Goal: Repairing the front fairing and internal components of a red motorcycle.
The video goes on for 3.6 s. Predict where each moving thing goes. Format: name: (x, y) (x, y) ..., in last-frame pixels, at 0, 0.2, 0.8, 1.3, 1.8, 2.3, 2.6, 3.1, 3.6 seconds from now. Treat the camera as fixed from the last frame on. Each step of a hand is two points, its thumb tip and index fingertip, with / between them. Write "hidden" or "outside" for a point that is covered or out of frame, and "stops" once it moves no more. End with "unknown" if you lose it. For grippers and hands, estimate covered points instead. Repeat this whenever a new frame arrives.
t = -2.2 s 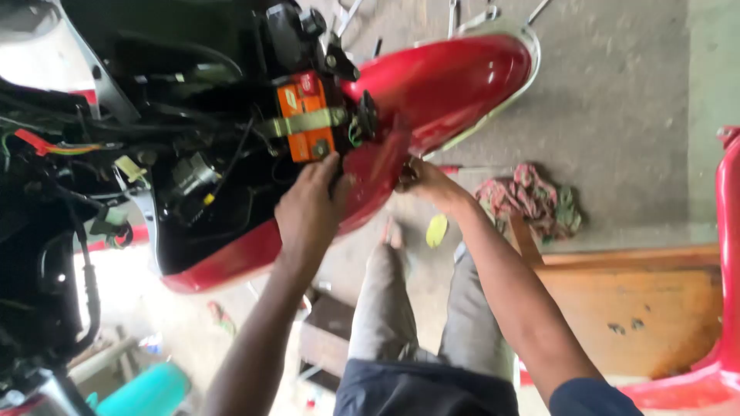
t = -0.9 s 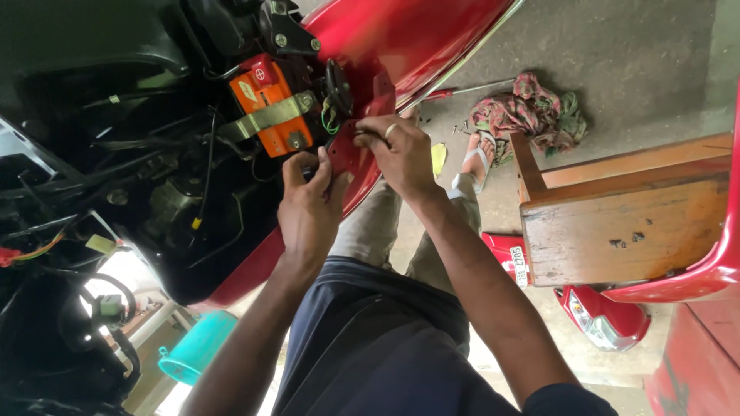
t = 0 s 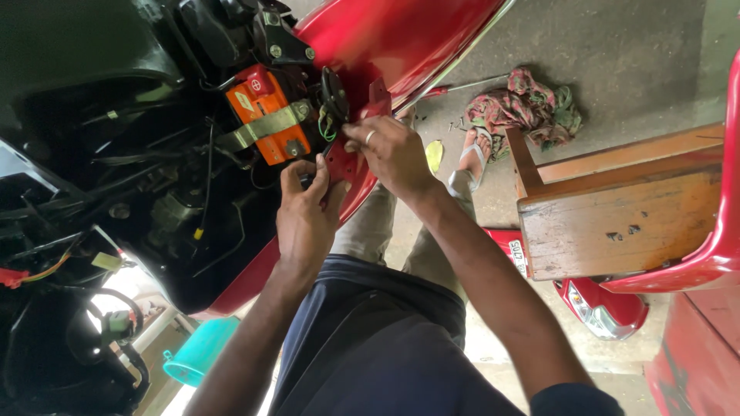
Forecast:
right hand: (358, 143)/(349, 130) (358, 143)/(349, 129) (340, 129)/(355, 128) (341, 123)/(363, 133) (341, 124)/(358, 118) (349, 123)/(357, 127) (365, 154)/(368, 146) (339, 164)/(332, 149) (326, 163)/(327, 155)

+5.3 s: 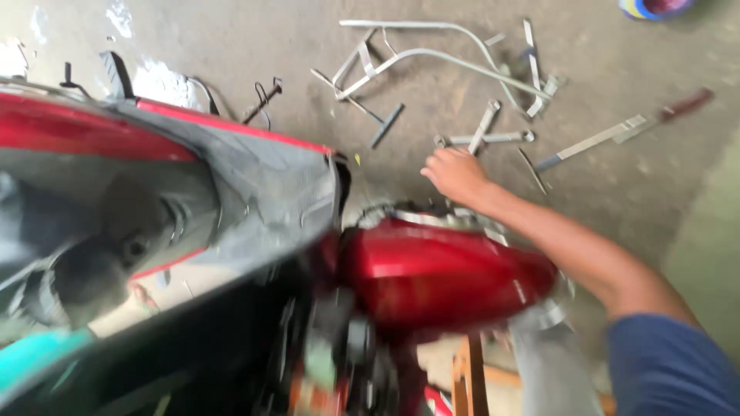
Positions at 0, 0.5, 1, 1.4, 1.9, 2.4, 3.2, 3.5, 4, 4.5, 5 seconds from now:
T-handle socket wrench with blue grip: (363, 110) (366, 97) (449, 124) outside outside outside outside outside outside outside outside
right hand: (427, 174)/(432, 172) (394, 128)/(388, 123) (470, 141)/(463, 134) outside outside outside outside outside outside outside outside

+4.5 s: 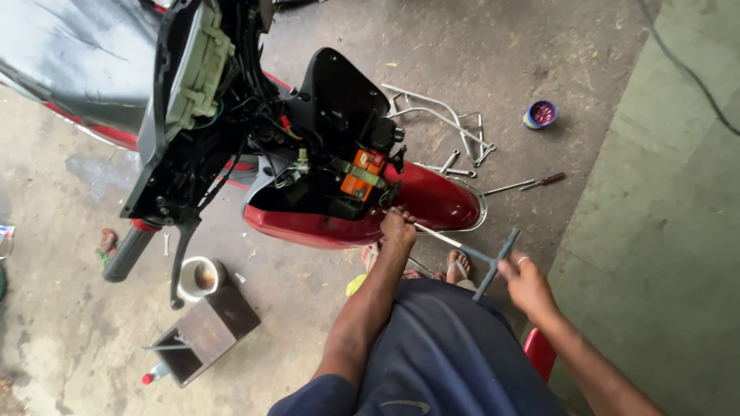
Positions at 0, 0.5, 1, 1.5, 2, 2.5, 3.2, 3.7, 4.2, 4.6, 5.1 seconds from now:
T-handle socket wrench with blue grip: (452, 243) (449, 236) (447, 233) (433, 226) (434, 235) (435, 231) (445, 231) stops
left hand: (395, 207)/(397, 206) (395, 200)/(396, 200) (392, 204)/(392, 203) (336, 231)/(294, 236) (361, 222)/(350, 228) (381, 214)/(371, 207) (385, 202)/(381, 202) stops
right hand: (499, 259)/(502, 257) (491, 259)/(503, 240) (474, 261)/(472, 235) (464, 246)/(468, 237) (466, 257)/(467, 243) (464, 252)/(460, 234) (487, 253)/(485, 245) (499, 246)/(493, 252) (495, 259)/(517, 223) (492, 262)/(512, 230) (500, 255)/(496, 235)

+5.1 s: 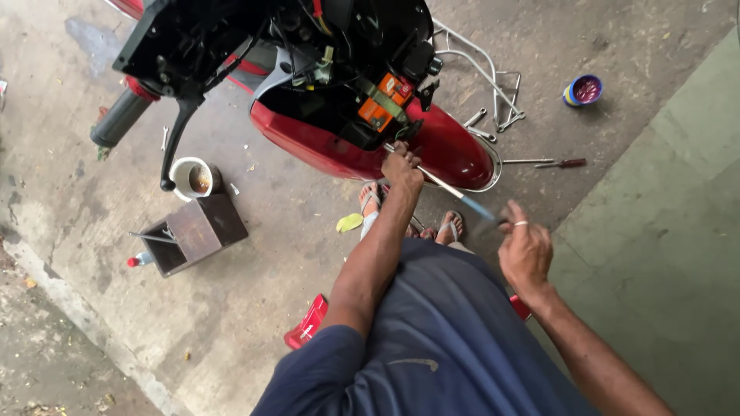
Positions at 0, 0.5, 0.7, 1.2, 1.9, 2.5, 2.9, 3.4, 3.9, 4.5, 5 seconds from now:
T-handle socket wrench with blue grip: (453, 192) (452, 191) (449, 190) (448, 191) (438, 184) (436, 185) (450, 177) (441, 185) (438, 185) (433, 182) (485, 227)
left hand: (403, 140)/(402, 139) (401, 139)/(399, 139) (398, 140)/(397, 140) (397, 145)/(394, 143) (388, 153)/(380, 131) (380, 145)/(381, 136) (388, 150)/(385, 138) (384, 150)/(384, 138) (384, 150)/(385, 137) (382, 150)/(383, 138) (217, 219)/(218, 211)
right hand: (508, 222)/(511, 201) (498, 214)/(497, 221) (490, 223)/(532, 192) (486, 224)/(501, 206) (462, 204)/(461, 219) (465, 199)/(469, 213) (480, 202)/(482, 213) (466, 214)/(476, 205) (463, 215)/(466, 214) (454, 216)/(460, 221) (498, 255)/(505, 261)

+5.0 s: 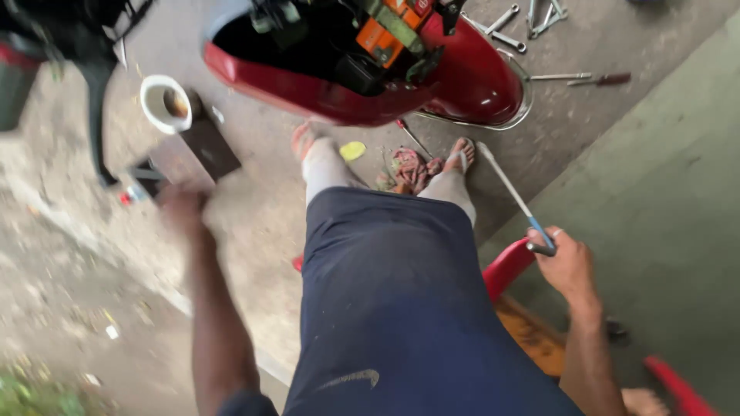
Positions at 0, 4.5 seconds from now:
T-handle socket wrench with blue grip: (517, 199) (337, 165)
long screwdriver with bright red handle: (410, 135) (294, 218)
right hand: (530, 235)/(536, 239) (284, 195)/(284, 199)

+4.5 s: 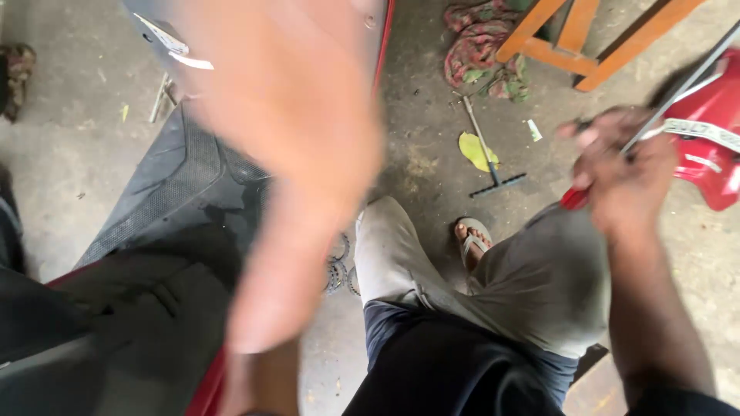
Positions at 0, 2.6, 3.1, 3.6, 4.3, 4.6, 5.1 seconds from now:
long screwdriver with bright red handle: (634, 142) (246, 193) (293, 162) (282, 164) (289, 158) (289, 158) (298, 122)
right hand: (583, 137)/(597, 132) (263, 163)/(248, 160) (279, 153)/(265, 115) (285, 140)/(262, 112) (287, 139)/(264, 129) (287, 141)/(264, 133) (285, 134)/(262, 124)

